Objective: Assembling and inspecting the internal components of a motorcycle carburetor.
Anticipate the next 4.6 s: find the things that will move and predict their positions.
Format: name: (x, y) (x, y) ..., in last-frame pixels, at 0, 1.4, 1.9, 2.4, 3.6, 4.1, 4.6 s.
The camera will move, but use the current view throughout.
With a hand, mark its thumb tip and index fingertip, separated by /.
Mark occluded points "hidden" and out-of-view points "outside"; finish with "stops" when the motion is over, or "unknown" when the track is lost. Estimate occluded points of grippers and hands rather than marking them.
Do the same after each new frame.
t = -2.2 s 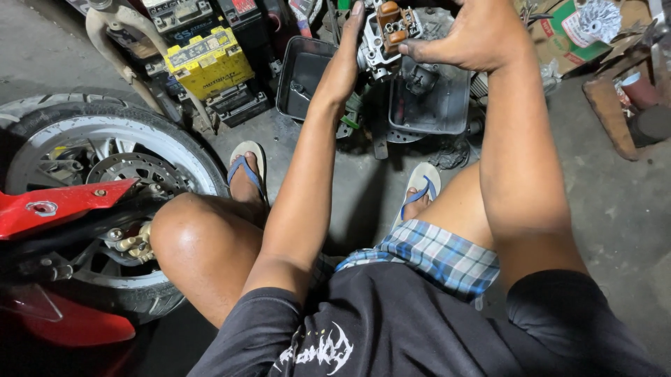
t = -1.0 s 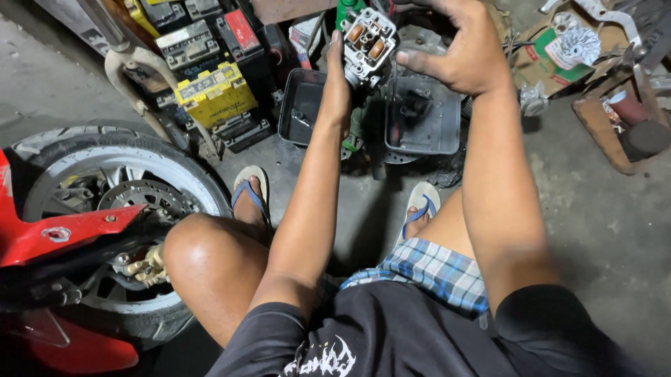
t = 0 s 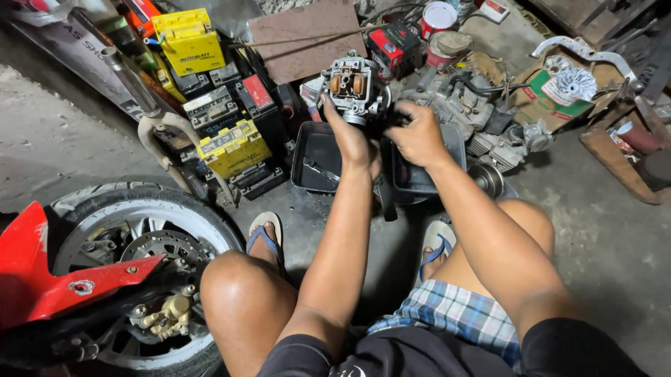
metal carburetor body with orange floats: (351, 87) (381, 83) (385, 85) (382, 86) (384, 95) stops
left hand: (320, 76)/(357, 66) (345, 91)/(351, 81) (351, 90)/(355, 83) (350, 91)/(351, 84) (369, 89)/(373, 79) (371, 90)/(370, 77) (375, 89)/(378, 78)

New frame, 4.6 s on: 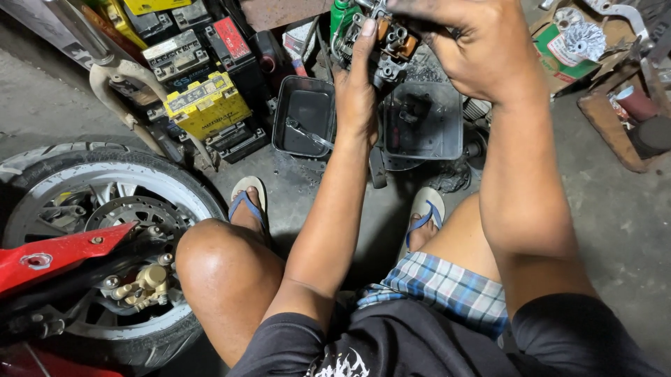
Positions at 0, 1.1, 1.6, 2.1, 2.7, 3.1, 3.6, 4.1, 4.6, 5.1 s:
metal carburetor body with orange floats: (384, 43) (387, 43) (385, 39) (384, 34) (384, 35) (386, 32) (377, 57) (369, 61) stops
left hand: (371, 29)/(375, 16) (373, 32)/(384, 22) (355, 29)/(368, 20) (348, 30)/(357, 21) (353, 28)/(336, 42) (353, 28)/(346, 30) (359, 34)/(351, 51) (350, 34)/(326, 76) (352, 41)/(325, 66) (365, 42)/(328, 61)

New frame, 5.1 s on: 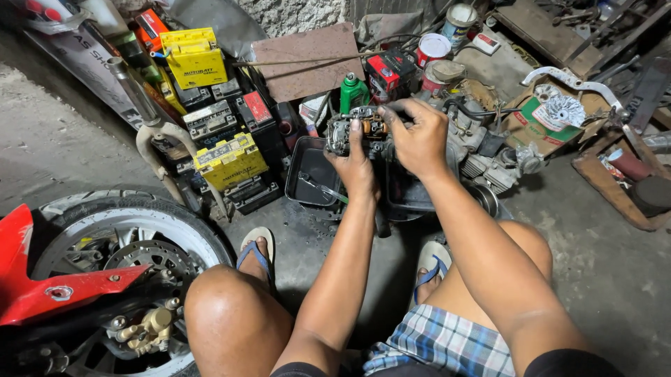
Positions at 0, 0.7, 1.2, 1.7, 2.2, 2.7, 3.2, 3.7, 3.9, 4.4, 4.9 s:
metal carburetor body with orange floats: (366, 132) (367, 132) (373, 128) (372, 118) (369, 120) (370, 125) (367, 125) (367, 127) (368, 126) (371, 120) (370, 119)
left hand: (363, 115)/(334, 129) (357, 108)/(333, 128) (359, 105)/(343, 126) (350, 112)/(348, 104) (351, 114)/(337, 112) (357, 107)/(339, 128) (359, 105)/(330, 128) (363, 110)/(334, 126) (361, 102)/(332, 122) (353, 114)/(337, 113) (349, 115)/(336, 114)
right hand: (381, 107)/(385, 109) (381, 112)/(380, 104) (392, 112)/(389, 99) (392, 104)/(399, 91) (386, 105)/(386, 99) (388, 110)/(386, 100) (390, 111)/(385, 103) (388, 110)/(386, 105) (387, 110)/(386, 105) (389, 101)/(389, 91) (390, 102)/(390, 91)

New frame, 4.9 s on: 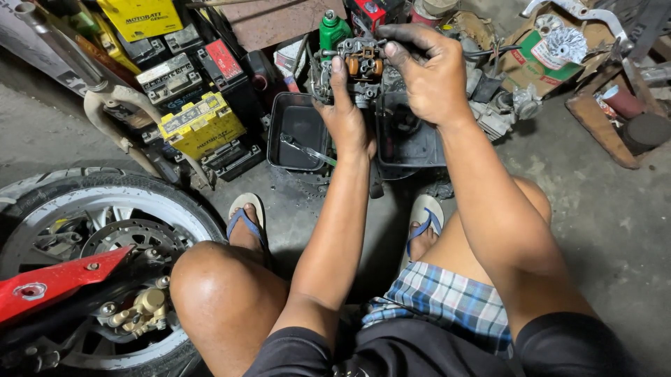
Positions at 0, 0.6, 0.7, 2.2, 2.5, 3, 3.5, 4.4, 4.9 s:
left hand: (335, 65)/(319, 63) (335, 65)/(328, 57) (335, 65)/(326, 57) (335, 64)/(351, 52) (334, 65)/(354, 53) (340, 68)/(305, 66) (343, 69)/(301, 70) (332, 66)/(328, 52) (329, 65)/(330, 52)
right hand: (383, 46)/(382, 31) (384, 47)/(383, 35) (384, 48)/(383, 36) (391, 45)/(388, 35) (390, 48)/(386, 37) (395, 48)/(388, 42) (391, 48)/(389, 49) (401, 45)/(406, 33) (406, 138)/(423, 131)

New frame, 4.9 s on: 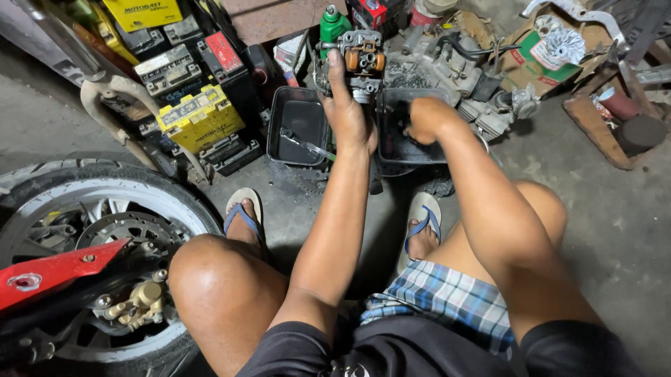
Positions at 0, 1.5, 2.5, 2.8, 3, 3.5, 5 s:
right hand: (406, 134)/(422, 127) (429, 123)/(422, 119) (393, 128)/(388, 109) (406, 119)/(406, 101) (409, 117)/(415, 88) (417, 131)/(421, 122) (391, 124)/(385, 123)

